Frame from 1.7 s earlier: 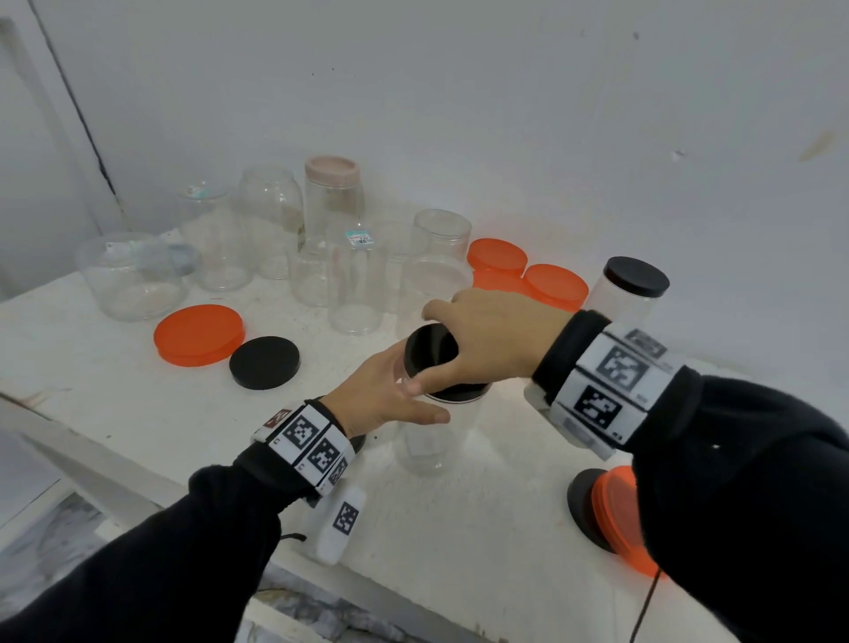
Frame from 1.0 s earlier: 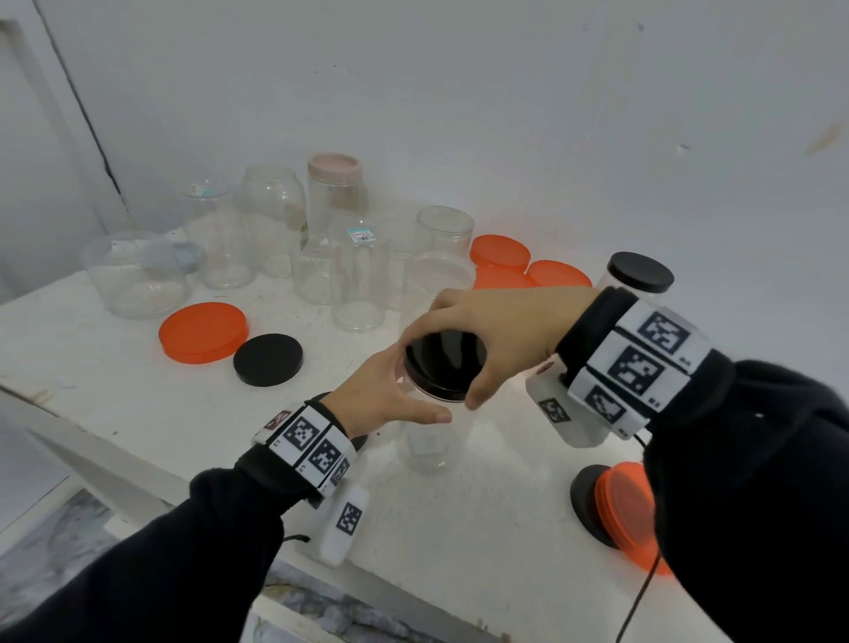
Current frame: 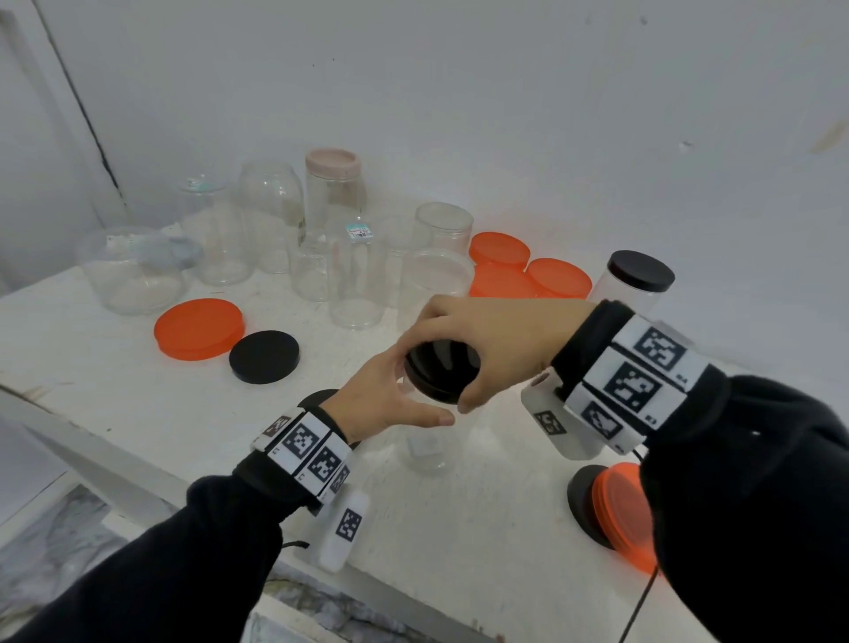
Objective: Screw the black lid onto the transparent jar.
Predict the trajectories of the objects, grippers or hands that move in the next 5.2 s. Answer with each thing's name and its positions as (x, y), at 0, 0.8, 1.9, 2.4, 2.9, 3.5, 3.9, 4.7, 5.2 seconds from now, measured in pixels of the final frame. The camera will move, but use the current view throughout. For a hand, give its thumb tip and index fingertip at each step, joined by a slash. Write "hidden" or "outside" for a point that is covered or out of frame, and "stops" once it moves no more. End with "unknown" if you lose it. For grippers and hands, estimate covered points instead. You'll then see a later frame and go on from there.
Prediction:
tall transparent jar: (432, 426) (434, 424) (453, 431) (576, 408) (624, 376) (614, 358) (634, 355) (645, 356) (741, 414)
black lid: (444, 367) (446, 364) (464, 370) (599, 361) (648, 331) (634, 313) (657, 309) (660, 308) (789, 370)
left hand: (456, 417)/(453, 346) (460, 415)/(455, 343) (479, 426)/(479, 349) (538, 376)/(547, 333) (589, 355)/(591, 309) (602, 346)/(589, 317) (600, 347)/(586, 317) (623, 353)/(607, 329) (801, 436)/(804, 342)
right hand: (447, 413)/(390, 349) (432, 404)/(398, 332) (450, 402)/(423, 333) (592, 400)/(577, 317) (640, 357)/(651, 303) (622, 362)/(640, 316) (665, 322)/(679, 297) outside outside

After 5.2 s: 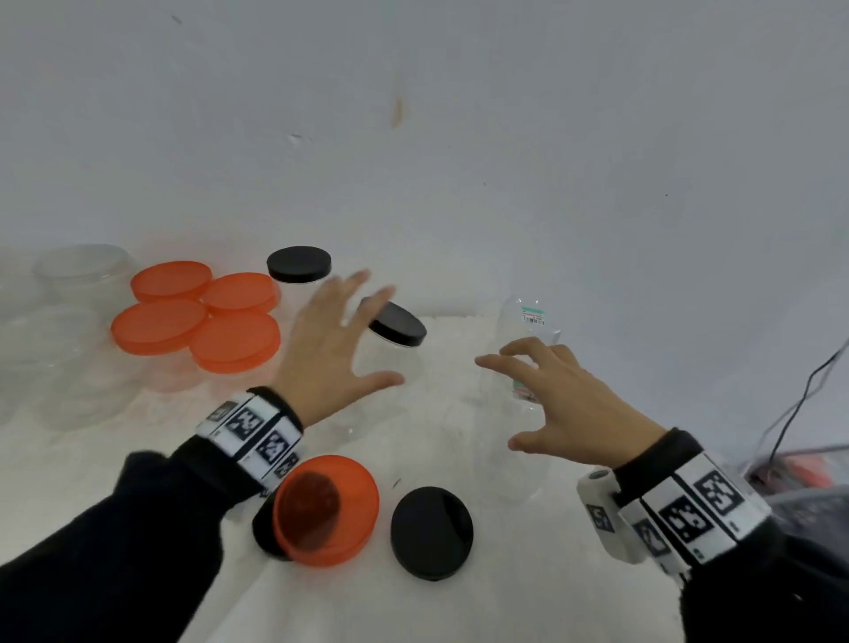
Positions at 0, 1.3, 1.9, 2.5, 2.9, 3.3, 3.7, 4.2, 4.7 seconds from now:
tall transparent jar: (371, 374) (322, 345) stops
black lid: (393, 321) (313, 297) stops
tall transparent jar: (517, 435) (494, 418) (492, 350) (476, 365) (452, 355) (338, 362) (134, 411) (15, 468) outside
black lid: (431, 533) (431, 533) (431, 533) (431, 537) (413, 498) (215, 442) (13, 414) outside (16, 414)
left hand: (404, 377)/(389, 294) (334, 344)/(312, 304) (387, 405)/(376, 386) (410, 590)/(473, 512) (410, 542)/(454, 464) (223, 494)/(249, 401) (11, 467)/(25, 369) outside outside/(9, 374)
right hand: (502, 439)/(471, 353) (484, 436)/(470, 358) (495, 381)/(530, 316) (478, 412)/(506, 347) (454, 408)/(475, 337) (342, 414)/(378, 349) (165, 468)/(215, 387) (71, 523)/(132, 439) (22, 513)/(86, 423)

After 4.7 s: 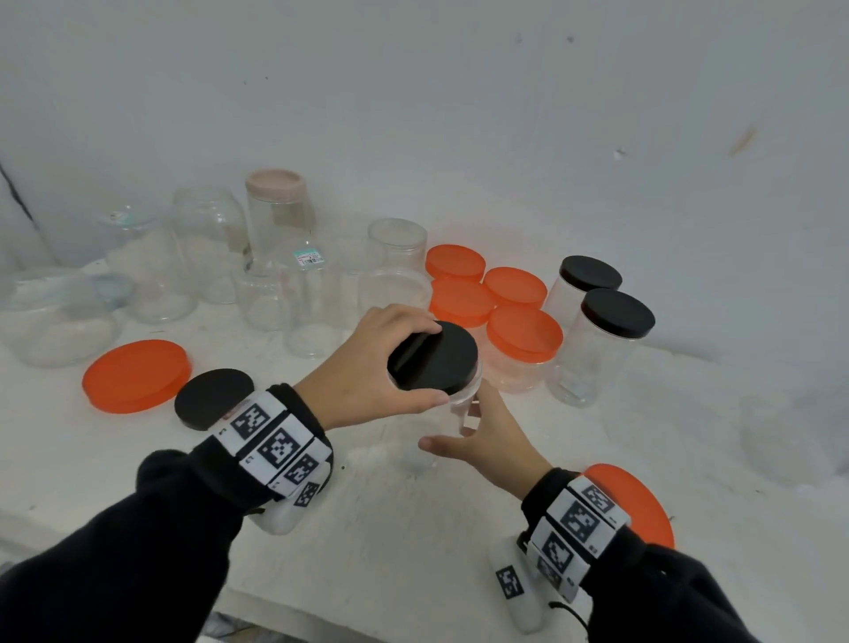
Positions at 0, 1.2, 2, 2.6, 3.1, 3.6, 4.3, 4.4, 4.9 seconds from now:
tall transparent jar: (439, 418) (426, 424) (428, 425) (429, 427) stops
left hand: (446, 394)/(446, 329) (459, 418)/(432, 340) (461, 418)/(430, 336) (459, 422)/(431, 339) (463, 421)/(432, 342) (462, 422)/(431, 342) (457, 420)/(433, 345) (459, 422)/(431, 342) (457, 419)/(427, 338)
right hand: (417, 436)/(451, 377) (441, 403)/(387, 340) (399, 393)/(419, 337) (386, 382)/(419, 339) (393, 387)/(424, 344) (404, 392)/(409, 346) (433, 418)/(390, 354) (424, 409)/(396, 350) (416, 402)/(395, 348)

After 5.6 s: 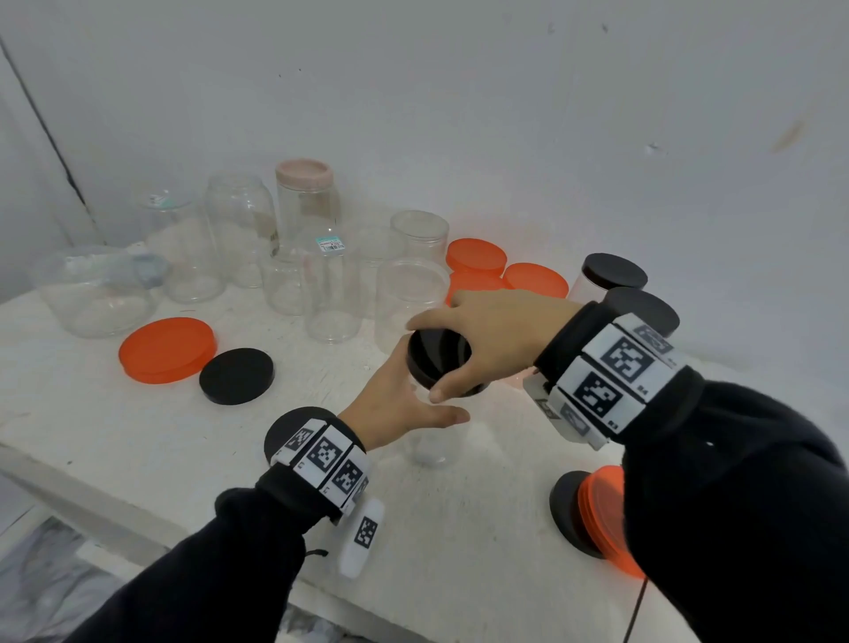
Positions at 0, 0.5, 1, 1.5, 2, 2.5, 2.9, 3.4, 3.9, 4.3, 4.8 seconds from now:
tall transparent jar: (436, 420) (436, 420) (515, 412) (587, 415) (674, 431) (697, 402) (682, 368) (664, 349) (657, 339) (664, 338) (664, 338)
black lid: (447, 361) (446, 362) (532, 358) (644, 374) (731, 394) (735, 354) (718, 321) (693, 301) (684, 292) (692, 293) (692, 293)
left hand: (472, 411)/(444, 332) (468, 410)/(444, 337) (501, 394)/(499, 354) (547, 352)/(549, 325) (557, 359)/(554, 320) (552, 358)/(555, 322) (555, 357)/(556, 323) (560, 359)/(555, 326) (554, 359)/(557, 323) (555, 362)/(554, 325) (549, 367)/(557, 332)
right hand: (428, 395)/(404, 322) (418, 391)/(407, 328) (521, 388)/(495, 323) (632, 409)/(616, 337) (716, 424)/(702, 349) (711, 385)/(730, 331) (698, 350)/(718, 309) (680, 332)/(696, 290) (672, 321)/(685, 284) (752, 338)/(759, 309) outside

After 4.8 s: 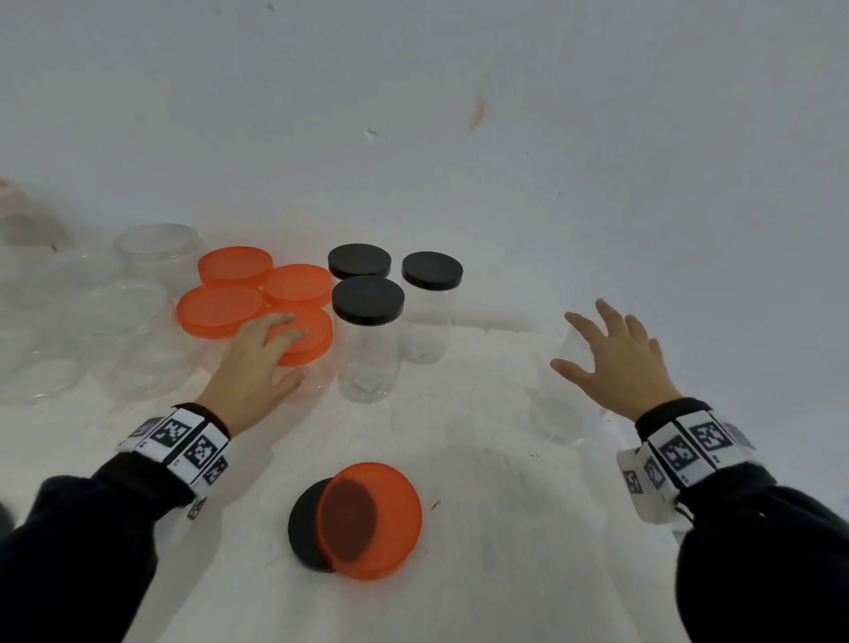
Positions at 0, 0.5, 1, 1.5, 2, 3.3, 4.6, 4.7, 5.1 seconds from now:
tall transparent jar: (573, 395) (524, 415) (512, 411) (523, 422) (525, 425) (469, 432) (495, 425) (495, 426) (486, 443)
black lid: (330, 524) (330, 524) (330, 524) (330, 524) (330, 524) (312, 443) (425, 363) (448, 357) (487, 371)
orange lid: (369, 520) (381, 528) (363, 475) (278, 476) (321, 525) stops
left hand: (297, 374)/(301, 335) (376, 576)/(410, 458) (362, 532)/(361, 413) (277, 497)/(253, 409) (323, 491)/(313, 417) (334, 492)/(345, 405) (452, 397)/(458, 325) (473, 395)/(482, 326) (507, 403)/(518, 356)
right hand: (554, 360)/(572, 312) (500, 387)/(499, 331) (488, 380)/(484, 330) (492, 392)/(493, 340) (491, 393)/(494, 342) (479, 450)/(500, 397) (476, 446)/(494, 383) (478, 447)/(493, 384) (473, 445)/(482, 386)

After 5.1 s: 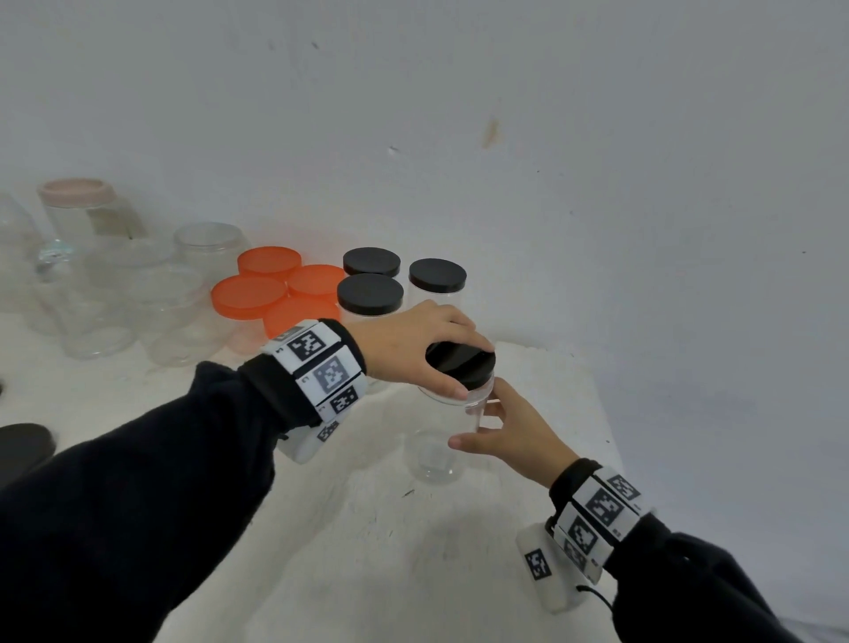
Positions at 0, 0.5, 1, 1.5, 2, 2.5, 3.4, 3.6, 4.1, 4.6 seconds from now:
black lid: (459, 361) (461, 372) (451, 366) (448, 371) stops
left hand: (470, 389)/(494, 351) (469, 411)/(497, 345) (459, 425)/(439, 344) (453, 419)/(446, 357) (461, 420)/(446, 355) (456, 422)/(445, 356) (460, 427)/(449, 356) stops
right hand: (444, 434)/(464, 381) (446, 440)/(463, 378) (448, 402)/(419, 318) (463, 395)/(403, 349) (431, 396)/(412, 343) (403, 383)/(449, 351) (434, 410)/(408, 346) (443, 407)/(409, 355) (453, 411)/(405, 360) (455, 410)/(405, 362)

